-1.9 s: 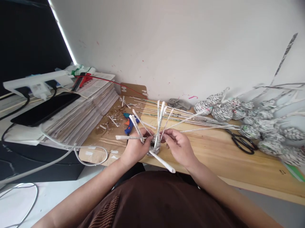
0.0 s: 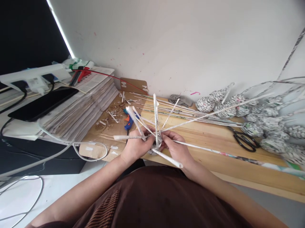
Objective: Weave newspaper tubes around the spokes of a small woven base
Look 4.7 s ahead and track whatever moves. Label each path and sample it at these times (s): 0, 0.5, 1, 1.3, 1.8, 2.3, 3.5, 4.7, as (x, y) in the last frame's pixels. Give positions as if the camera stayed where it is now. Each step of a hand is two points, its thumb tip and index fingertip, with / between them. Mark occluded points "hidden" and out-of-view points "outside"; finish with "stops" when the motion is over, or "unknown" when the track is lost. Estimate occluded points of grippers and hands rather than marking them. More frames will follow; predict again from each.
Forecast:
left hand: (153, 135)/(155, 132) (153, 136)/(156, 136) (149, 137)/(150, 134) (149, 134)/(149, 137) (152, 135)/(153, 137) (151, 133)/(153, 136) (147, 139)/(148, 129) (152, 135)/(151, 134)

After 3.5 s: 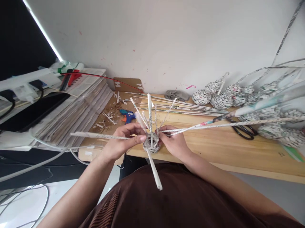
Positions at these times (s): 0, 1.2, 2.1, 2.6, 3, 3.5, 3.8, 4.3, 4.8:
left hand: (145, 138)/(146, 128) (150, 133)/(149, 132) (150, 131)/(151, 131) (152, 131)/(151, 130) (151, 131)/(151, 131) (152, 132)/(151, 132) stops
right hand: (156, 132)/(158, 134) (156, 133)/(157, 130) (156, 134)/(152, 136) (153, 134)/(151, 135) (155, 129)/(155, 131) (155, 133)/(158, 136) (156, 133)/(157, 136) stops

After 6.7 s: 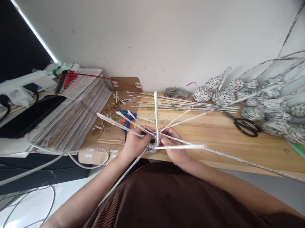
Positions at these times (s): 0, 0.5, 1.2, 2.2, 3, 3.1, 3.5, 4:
small woven newspaper base with spokes and weaving strands: (152, 145) (152, 142) (154, 140) (153, 141) (157, 137) stops
left hand: (153, 134)/(155, 132) (152, 130)/(152, 129) (156, 129)/(157, 128) (154, 130)/(154, 129) (156, 127)/(156, 126) (156, 127)/(157, 127) (155, 126)/(156, 126) (157, 123)/(156, 125)
right hand: (158, 134)/(160, 135) (157, 128)/(158, 131) (159, 128)/(159, 128) (159, 130)/(158, 126) (158, 127)/(159, 127) (159, 127)/(160, 127) (160, 126)/(161, 129) (159, 128)/(162, 129)

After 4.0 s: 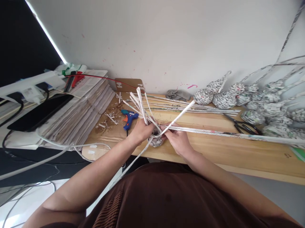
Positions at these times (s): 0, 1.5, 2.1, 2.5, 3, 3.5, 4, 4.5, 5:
small woven newspaper base with spokes and weaving strands: (157, 137) (161, 140) (160, 141) (160, 141) (161, 142) (161, 145) (161, 146) stops
left hand: (158, 123)/(157, 125) (156, 140)/(159, 132) (159, 133)/(157, 133) (159, 132)/(155, 132) (156, 132)/(159, 131) (157, 134)/(159, 133) stops
right hand: (160, 127)/(162, 129) (161, 128)/(161, 129) (160, 128)/(160, 130) (159, 129)/(160, 130) (161, 130)/(163, 132) (162, 134)/(165, 136) (160, 134)/(165, 136) (162, 136)/(164, 139) (164, 136)/(169, 150)

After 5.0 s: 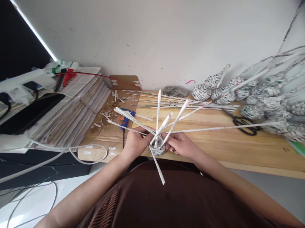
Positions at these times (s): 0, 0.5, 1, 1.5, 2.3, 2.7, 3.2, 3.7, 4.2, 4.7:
left hand: (154, 135)/(157, 132) (158, 136)/(159, 134) (158, 135)/(158, 132) (158, 136)/(158, 133) (158, 134)/(160, 134) (160, 135)/(160, 135) (161, 136)/(158, 136) (156, 130)/(155, 131) (155, 131)/(155, 131) (155, 133)/(154, 133)
right hand: (161, 135)/(166, 148) (161, 135)/(159, 136) (168, 124)/(171, 123) (163, 140)/(168, 128) (163, 135)/(160, 136) (163, 135)/(159, 137) (163, 137)/(161, 136) (160, 139)/(160, 137) (159, 134)/(156, 132) (158, 134)/(160, 135)

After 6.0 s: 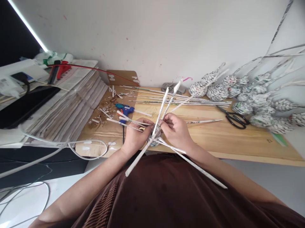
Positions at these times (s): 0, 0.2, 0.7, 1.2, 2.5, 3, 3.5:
left hand: (153, 126)/(153, 126) (154, 126)/(153, 127) (153, 127)/(154, 128) (151, 129)/(155, 129) (157, 128)/(158, 128) stops
right hand: (159, 122)/(162, 124) (161, 120)/(165, 120) (161, 119)/(164, 122) (160, 127)/(164, 130) (162, 135)/(159, 133) (163, 134)/(160, 130) (164, 133)/(162, 129)

